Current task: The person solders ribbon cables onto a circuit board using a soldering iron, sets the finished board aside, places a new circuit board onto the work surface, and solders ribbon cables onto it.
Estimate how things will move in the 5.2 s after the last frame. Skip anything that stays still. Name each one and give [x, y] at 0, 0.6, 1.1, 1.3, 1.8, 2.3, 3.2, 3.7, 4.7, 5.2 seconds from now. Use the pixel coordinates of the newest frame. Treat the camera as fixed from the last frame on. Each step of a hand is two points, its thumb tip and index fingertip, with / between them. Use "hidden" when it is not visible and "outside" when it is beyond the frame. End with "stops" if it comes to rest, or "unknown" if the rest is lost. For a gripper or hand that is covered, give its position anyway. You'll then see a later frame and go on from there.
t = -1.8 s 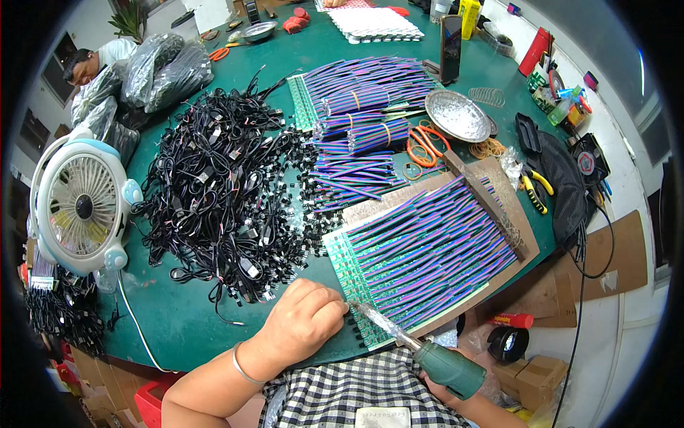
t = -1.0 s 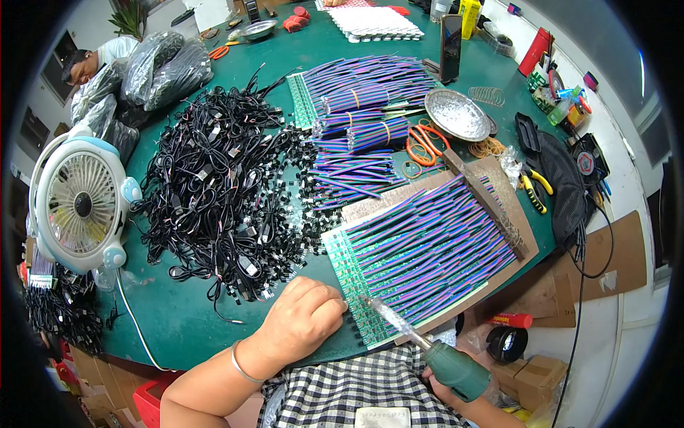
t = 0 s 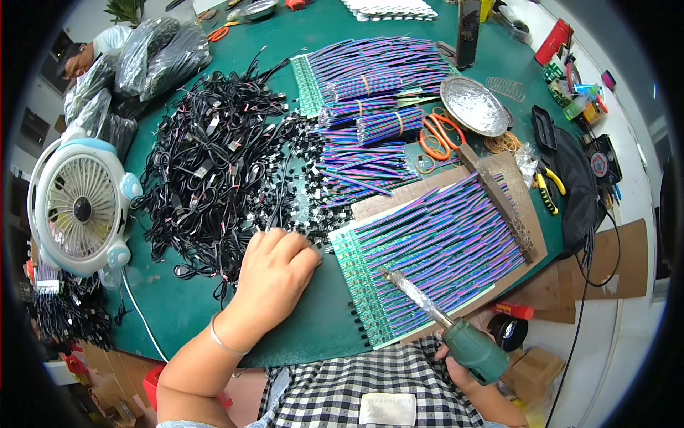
green soldering gun: [461, 337] [453, 339] [448, 346] [446, 348] [439, 351] [435, 351] [453, 345] [449, 346] [440, 344] [436, 344]
left hand: [311, 266]/[314, 259] [338, 300]/[337, 293] [339, 305]/[346, 296] [340, 303]/[344, 298] [340, 307]/[344, 301] [338, 307]/[345, 300] [340, 306]/[347, 298] [307, 260]/[312, 251] [334, 300]/[342, 291] [338, 299]/[341, 292]
right hand: [434, 356]/[444, 332] [428, 358]/[438, 334] [423, 364]/[433, 343] [422, 370]/[431, 344] [414, 372]/[428, 344] [415, 369]/[426, 346] [426, 366]/[441, 337] [425, 361]/[436, 338] [414, 368]/[427, 340] [415, 364]/[425, 339]

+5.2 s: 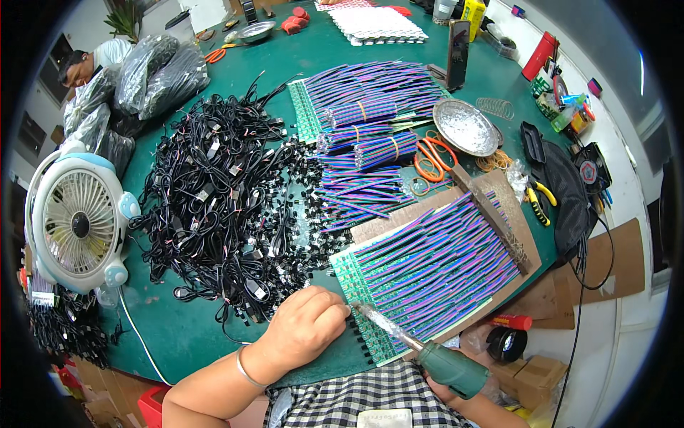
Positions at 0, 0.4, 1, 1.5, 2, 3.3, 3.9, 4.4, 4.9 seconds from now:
green soldering gun: [437, 358] [437, 362] [441, 363] [447, 358] [449, 357] [426, 310] [438, 305] [465, 320] [447, 352]
left hand: [340, 320]/[343, 312] [339, 321]/[345, 311] [339, 320]/[344, 312] [334, 319]/[339, 311] [314, 268]/[314, 261] [378, 362]/[376, 354] [386, 365]/[394, 358] [350, 329]/[350, 326] [338, 303]/[338, 301]
right hand: [418, 379]/[427, 355] [422, 381]/[422, 369] [427, 377]/[429, 367] [424, 371]/[429, 362] [424, 381]/[434, 354] [397, 363]/[393, 348] [404, 351]/[397, 346] [425, 352]/[417, 337] [432, 375]/[427, 351]

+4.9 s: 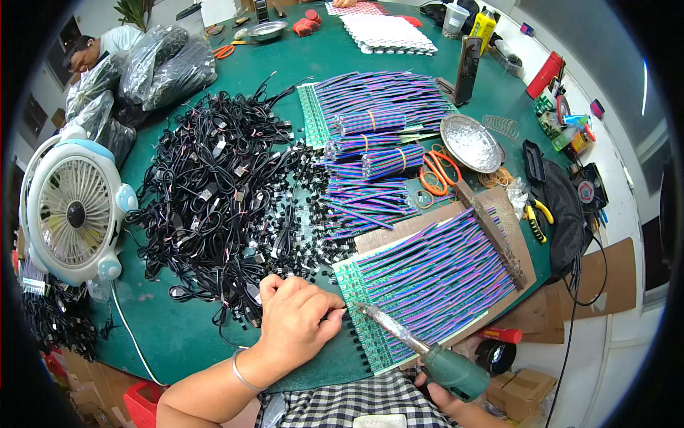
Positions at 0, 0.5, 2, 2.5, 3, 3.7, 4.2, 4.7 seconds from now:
green soldering gun: [441, 362] [437, 362] [444, 362] [588, 224] [494, 309] [458, 329] [466, 332] [456, 333]
right hand: [427, 383]/[421, 360] [419, 379]/[417, 359] [423, 380]/[425, 363] [558, 255]/[563, 227] [494, 340]/[491, 305] [457, 357]/[449, 334] [460, 360]/[456, 334] [453, 361]/[448, 335]

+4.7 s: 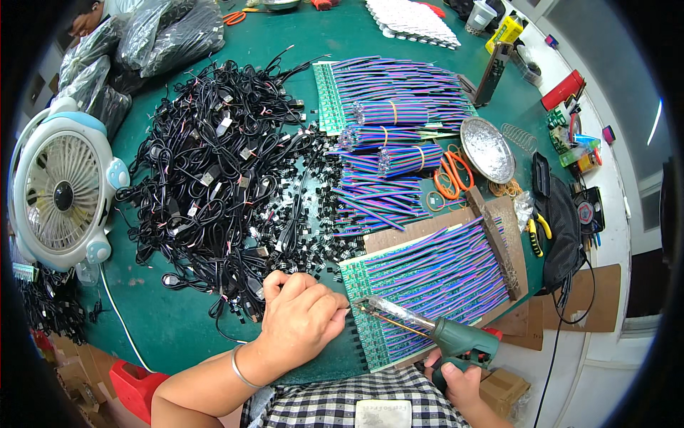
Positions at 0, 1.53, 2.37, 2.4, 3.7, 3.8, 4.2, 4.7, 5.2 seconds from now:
green soldering gun: [450, 336] [450, 345] [444, 351] [443, 351] [437, 349] [441, 349] [439, 350] [450, 346] [457, 341]
left hand: [338, 311]/[339, 308] [337, 310]/[338, 306] [317, 248]/[316, 243] [317, 248]/[315, 243] [319, 252]/[318, 249] [320, 252]/[319, 248] [319, 252]/[316, 249] [318, 255]/[318, 250] [314, 255]/[315, 253]
right hand: [445, 364]/[441, 337] [440, 374]/[444, 346] [429, 377]/[430, 351] [427, 377]/[429, 352] [431, 373]/[432, 352] [433, 373]/[433, 351] [431, 375]/[431, 351] [437, 373]/[435, 350] [442, 368]/[445, 338]

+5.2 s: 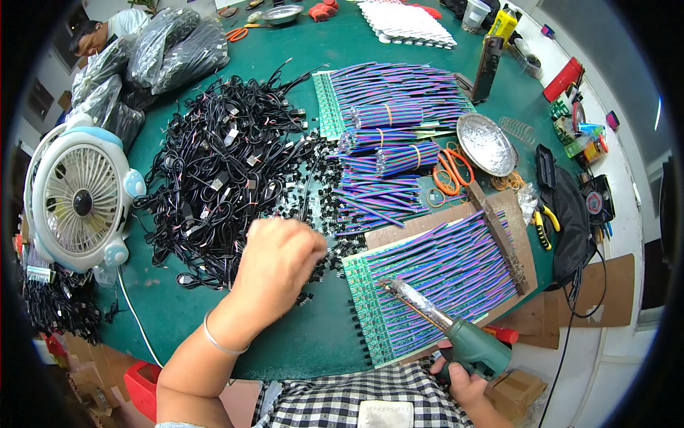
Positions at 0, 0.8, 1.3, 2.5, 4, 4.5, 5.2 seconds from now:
green soldering gun: [464, 337] [452, 340] [440, 349] [437, 352] [436, 349] [571, 236] [538, 281]
left hand: [317, 253]/[317, 250] [336, 301]/[344, 296] [335, 304]/[343, 299] [337, 305]/[343, 299] [336, 304]/[342, 299] [330, 296]/[339, 290] [301, 253]/[304, 247]
right hand: [448, 365]/[452, 334] [439, 367]/[441, 340] [429, 374]/[437, 346] [423, 376]/[431, 358] [423, 377]/[429, 356] [544, 268]/[556, 241] [520, 312]/[531, 280]

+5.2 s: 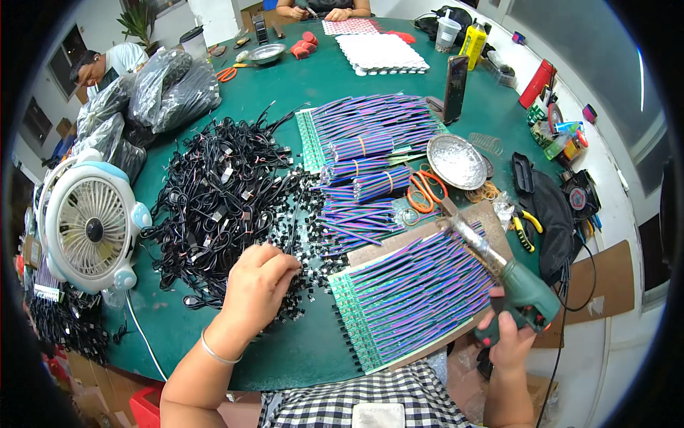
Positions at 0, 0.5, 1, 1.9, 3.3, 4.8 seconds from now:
green soldering gun: [517, 281] [444, 350] [426, 352] [421, 351] [423, 353] [444, 339]
left hand: [293, 274]/[295, 268] [324, 310]/[329, 305] [327, 312]/[330, 305] [328, 314]/[331, 306] unknown
right hand: [501, 312]/[512, 282] [429, 372]/[429, 350] [416, 376]/[421, 352] [412, 374]/[417, 357] [414, 375]/[416, 364] [430, 368]/[433, 338]

